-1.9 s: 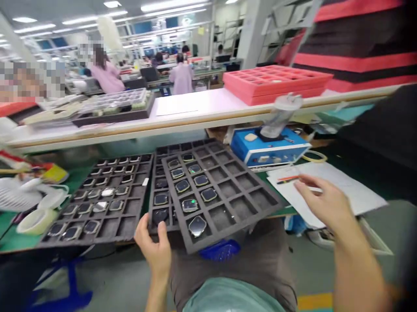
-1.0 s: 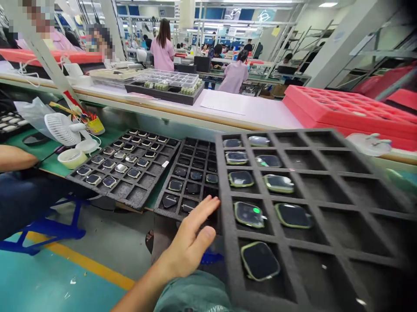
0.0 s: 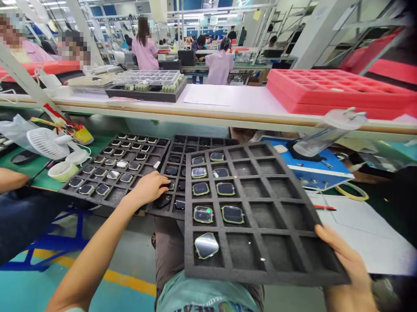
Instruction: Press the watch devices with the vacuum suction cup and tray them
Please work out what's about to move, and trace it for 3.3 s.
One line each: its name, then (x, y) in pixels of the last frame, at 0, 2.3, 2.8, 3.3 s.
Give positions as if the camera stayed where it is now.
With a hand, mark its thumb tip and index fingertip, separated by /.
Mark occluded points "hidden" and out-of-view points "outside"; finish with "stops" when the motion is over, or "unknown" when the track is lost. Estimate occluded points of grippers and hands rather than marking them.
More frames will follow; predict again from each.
black foam tray for green-rimmed watches: (251, 206) (251, 210) (278, 206) (318, 201)
green-rimmed watch with green sticker: (203, 214) (204, 217) (222, 207) (244, 193)
green-rimmed watch: (206, 245) (207, 251) (222, 240) (241, 226)
green-rimmed watch: (201, 188) (203, 190) (221, 179) (248, 163)
green-rimmed watch: (199, 172) (202, 173) (221, 161) (250, 143)
green-rimmed watch: (198, 160) (202, 161) (221, 148) (252, 128)
green-rimmed watch: (217, 156) (220, 158) (244, 146) (284, 127)
green-rimmed watch: (221, 172) (223, 175) (247, 165) (284, 149)
green-rimmed watch: (225, 188) (227, 192) (251, 184) (286, 171)
green-rimmed watch: (233, 214) (233, 219) (257, 213) (289, 205)
green-rimmed watch: hidden (245, 177) (276, 168) (324, 154)
left hand: (166, 187)/(169, 186) (172, 184)/(174, 177) (205, 162)/(208, 161) (201, 172)/(204, 169)
right hand: (311, 226)/(303, 219) (299, 222)/(291, 211) unknown

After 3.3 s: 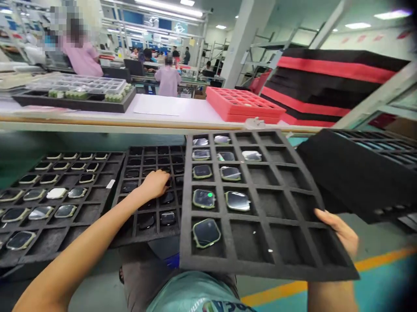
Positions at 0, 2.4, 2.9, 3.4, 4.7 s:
black foam tray for green-rimmed watches: (254, 192) hidden hidden (194, 199) hidden
black foam tray of black watches: (160, 191) (160, 191) (160, 191) (136, 186) (125, 210)
green-rimmed watch with green sticker: (204, 199) hidden hidden (151, 210) hidden
green-rimmed watch: (207, 232) hidden hidden (148, 239) hidden
green-rimmed watch: (203, 172) hidden hidden (153, 186) hidden
green-rimmed watch: (201, 154) hidden hidden (155, 172) hidden
green-rimmed watch: (200, 141) hidden hidden (155, 161) hidden
green-rimmed watch: (222, 139) hidden hidden (174, 157) hidden
green-rimmed watch: (226, 156) hidden hidden (174, 171) hidden
green-rimmed watch: (231, 173) hidden hidden (176, 185) hidden
green-rimmed watch: (238, 201) hidden hidden (178, 207) hidden
green-rimmed watch: (251, 155) hidden hidden (194, 168) hidden
left hand: (165, 185)/(168, 182) (177, 196)/(173, 180) (122, 202)/(120, 208) (123, 191)/(125, 195) (125, 194)/(126, 201)

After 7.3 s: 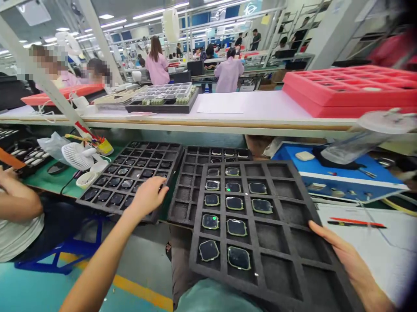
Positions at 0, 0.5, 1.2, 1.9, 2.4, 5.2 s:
black foam tray of black watches: (134, 175) (145, 169) (145, 169) (141, 171) (148, 152) (133, 153)
green-rimmed watch: hidden (200, 243) (203, 234) (200, 243) stops
green-rimmed watch: hidden (204, 191) (206, 190) (207, 199) stops
green-rimmed watch: hidden (204, 175) (206, 176) (209, 186) stops
green-rimmed watch: hidden (207, 163) (209, 164) (211, 173) (211, 173) hidden
green-rimmed watch: hidden (223, 164) (224, 167) (228, 175) (228, 175) hidden
green-rimmed watch: hidden (224, 179) (224, 180) (228, 191) stops
green-rimmed watch: hidden (226, 195) (226, 193) (228, 205) stops
green-rimmed watch: hidden (247, 182) (244, 182) (249, 195) (249, 195) hidden
green-rimmed watch: hidden (252, 199) (248, 196) (251, 211) stops
green-rimmed watch: hidden (233, 250) (231, 238) (227, 251) stops
left hand: (165, 186)/(166, 179) (193, 192)/(197, 195) (200, 208)/(193, 196) (161, 202)/(158, 201) (129, 169)/(124, 164) (123, 158)/(118, 154)

